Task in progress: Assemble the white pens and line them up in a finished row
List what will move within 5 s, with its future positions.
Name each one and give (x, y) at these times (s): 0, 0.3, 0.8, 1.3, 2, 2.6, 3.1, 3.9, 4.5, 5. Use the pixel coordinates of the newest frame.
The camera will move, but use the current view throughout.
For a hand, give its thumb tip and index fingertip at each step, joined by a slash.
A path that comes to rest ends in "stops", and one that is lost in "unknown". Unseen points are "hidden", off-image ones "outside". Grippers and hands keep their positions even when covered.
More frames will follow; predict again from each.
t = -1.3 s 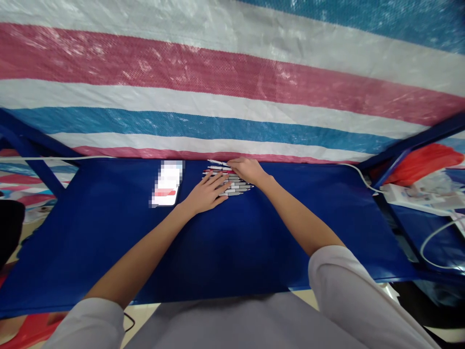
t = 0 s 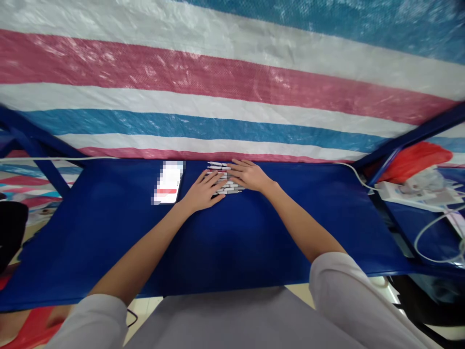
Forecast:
white pen barrel: hidden hidden (217, 192) (221, 193) (226, 195) (227, 207) (237, 192) (234, 204) (232, 198) (231, 197)
grey pen grip with tip: hidden hidden (235, 192) (235, 192) (237, 193) (240, 189) (245, 181) (243, 186) (241, 186) (241, 183)
left hand: (224, 195)/(229, 181) (218, 202)/(221, 188) (216, 215)/(218, 200) (223, 202)/(229, 194) (221, 198)/(229, 195) (233, 200)/(235, 194) (240, 199)/(239, 194) (240, 201)/(241, 201) (237, 198)/(238, 194) (235, 198)/(236, 193)
right hand: (231, 179)/(226, 171) (239, 197)/(233, 186) (243, 216)/(242, 201) (243, 213)/(242, 200) (243, 213)/(241, 201) (248, 188)/(246, 180) (247, 178)/(250, 175) (245, 179)/(247, 179) (244, 179)/(247, 177) (244, 179)/(244, 176)

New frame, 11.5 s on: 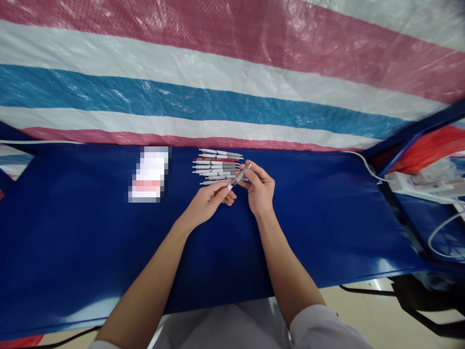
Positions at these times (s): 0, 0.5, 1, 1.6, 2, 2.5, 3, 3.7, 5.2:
white pen barrel: (228, 189) (222, 204) (219, 194) (216, 193) (216, 193) (214, 190) (219, 185) (223, 189) (216, 185)
grey pen grip with tip: (242, 174) (254, 165) (235, 178) (239, 182) (237, 182) (237, 186) hidden hidden hidden
black ink refill: hidden (235, 186) (224, 170) (220, 170) (220, 171) (220, 169) (228, 176) (232, 181) (239, 186)
left hand: (231, 189)/(236, 187) (233, 193)/(237, 189) (223, 184)/(228, 178) (220, 183)/(224, 176) (220, 184)/(224, 176) (221, 181)/(222, 172) (224, 186)/(224, 177) (224, 191)/(226, 184) (220, 182)/(216, 176)
right hand: (246, 170)/(246, 162) (259, 162)/(260, 155) (245, 180)/(239, 174) (245, 188)/(235, 187) (245, 186)/(235, 186) (240, 179)/(236, 170) (239, 175)/(239, 168) (234, 181)/(234, 171) (245, 172)/(245, 167)

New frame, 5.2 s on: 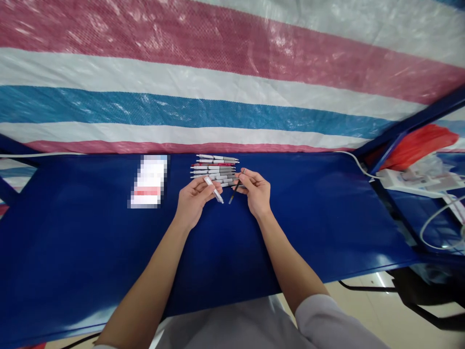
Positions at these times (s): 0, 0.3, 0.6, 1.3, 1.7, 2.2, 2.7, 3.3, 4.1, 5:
white pen barrel: (214, 189) (213, 189) (212, 189) (220, 195) (224, 200) (212, 190) stops
left hand: (217, 186)/(213, 180) (216, 185)/(212, 179) (215, 186)/(209, 179) (226, 197)/(224, 195) (227, 199)/(229, 200) (216, 186)/(209, 178) stops
right hand: (241, 175)/(241, 171) (241, 175)/(241, 171) (240, 176)/(239, 171) (242, 176)/(242, 171) (241, 176)/(241, 171) (237, 179)/(237, 174) (239, 178)/(237, 173) (233, 184)/(229, 175) (237, 186)/(235, 181) (247, 175)/(246, 170)

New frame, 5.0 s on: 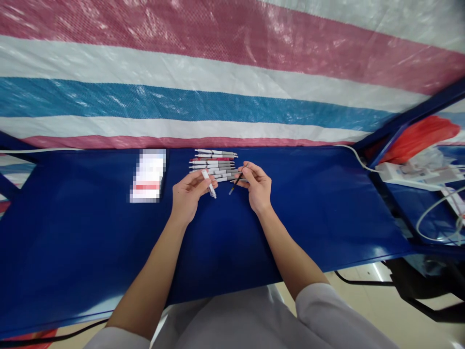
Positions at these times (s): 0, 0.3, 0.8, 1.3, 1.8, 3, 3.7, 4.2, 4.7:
black ink refill: (236, 181) (236, 181) (234, 184) (232, 181) (232, 167) (223, 175) (212, 165) stops
left hand: (212, 180)/(208, 171) (212, 180)/(208, 171) (211, 180)/(209, 170) (214, 183)/(215, 174) (219, 188)/(225, 180) (222, 187)/(224, 180) (214, 181)/(216, 176) stops
right hand: (244, 168)/(244, 163) (242, 169)/(241, 165) (241, 171)/(239, 165) (241, 167)/(241, 162) (243, 153)/(244, 148) (223, 169)/(225, 165) (244, 185)/(236, 183) (246, 187)/(233, 186) (239, 186)/(226, 178)

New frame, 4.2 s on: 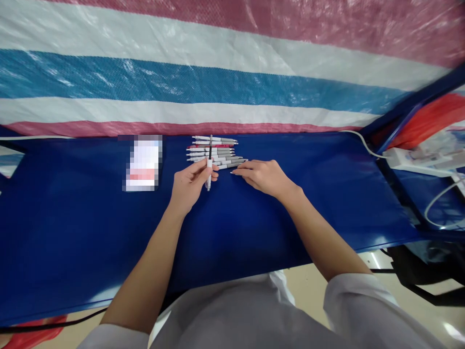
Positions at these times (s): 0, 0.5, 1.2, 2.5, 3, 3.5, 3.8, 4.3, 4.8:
white pen barrel: (209, 174) (209, 176) (208, 175) (213, 179) (216, 171) (216, 171) (219, 172) (220, 190) (221, 189)
grey pen grip with tip: (236, 173) (239, 171) (234, 159) (237, 141) (227, 156) (229, 161) (230, 162) stops
black ink refill: (211, 150) (211, 150) (210, 152) (223, 161) hidden hidden hidden hidden hidden
left hand: (214, 167)/(215, 164) (214, 168)/(215, 162) (213, 168)/(213, 162) (222, 178)/(220, 171) (222, 175)/(221, 166) (218, 173)/(222, 167) (222, 174)/(225, 166) (228, 184)/(232, 187) (230, 183)/(232, 183)
right hand: (246, 173)/(233, 173) (238, 173)/(225, 164) (232, 157)/(232, 149) (237, 136)/(240, 129) (225, 154)/(227, 144) (228, 159)/(233, 156) (230, 156)/(236, 155) (233, 157)/(235, 155) (231, 157)/(234, 153)

